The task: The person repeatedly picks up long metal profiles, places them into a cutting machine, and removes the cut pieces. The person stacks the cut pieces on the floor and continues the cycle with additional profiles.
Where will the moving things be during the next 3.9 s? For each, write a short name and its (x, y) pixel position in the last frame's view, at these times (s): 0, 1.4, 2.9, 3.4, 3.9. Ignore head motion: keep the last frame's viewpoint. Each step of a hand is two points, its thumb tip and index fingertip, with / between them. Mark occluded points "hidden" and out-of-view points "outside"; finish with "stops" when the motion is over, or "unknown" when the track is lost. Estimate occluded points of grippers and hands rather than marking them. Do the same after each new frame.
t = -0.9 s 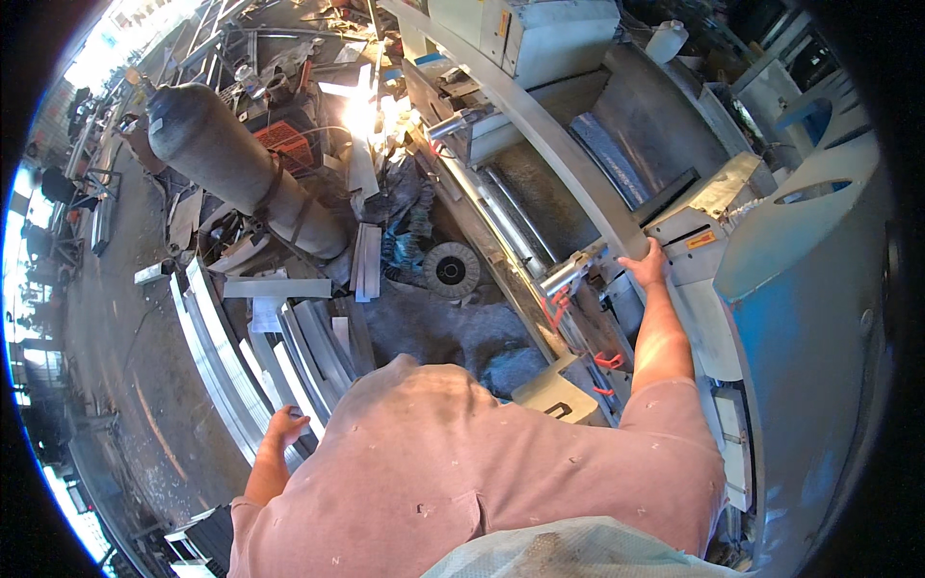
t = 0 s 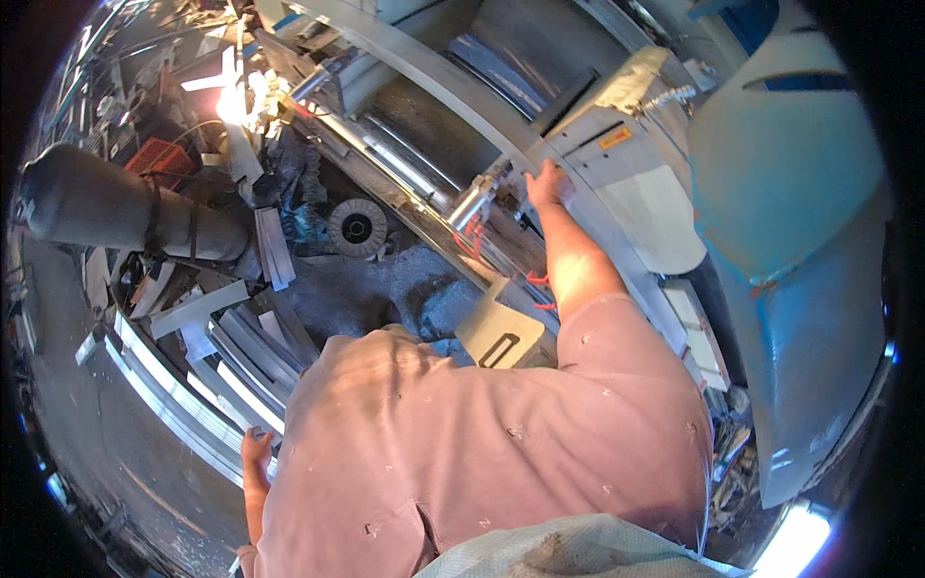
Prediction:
long metal profile: (470, 104) (171, 344) (171, 344) (171, 344) hidden
small dark hand tool: (257, 432) (321, 454) hidden hidden hidden
left hand: (272, 433)/(257, 428) (333, 454)/(320, 451) (354, 545)/(354, 545) (305, 546)/(301, 540) (225, 520)/(228, 517)
right hand: (527, 175)/(547, 165) (540, 229)/(540, 240) (307, 429)/(313, 415) (262, 438)/(271, 430) (193, 444)/(201, 436)

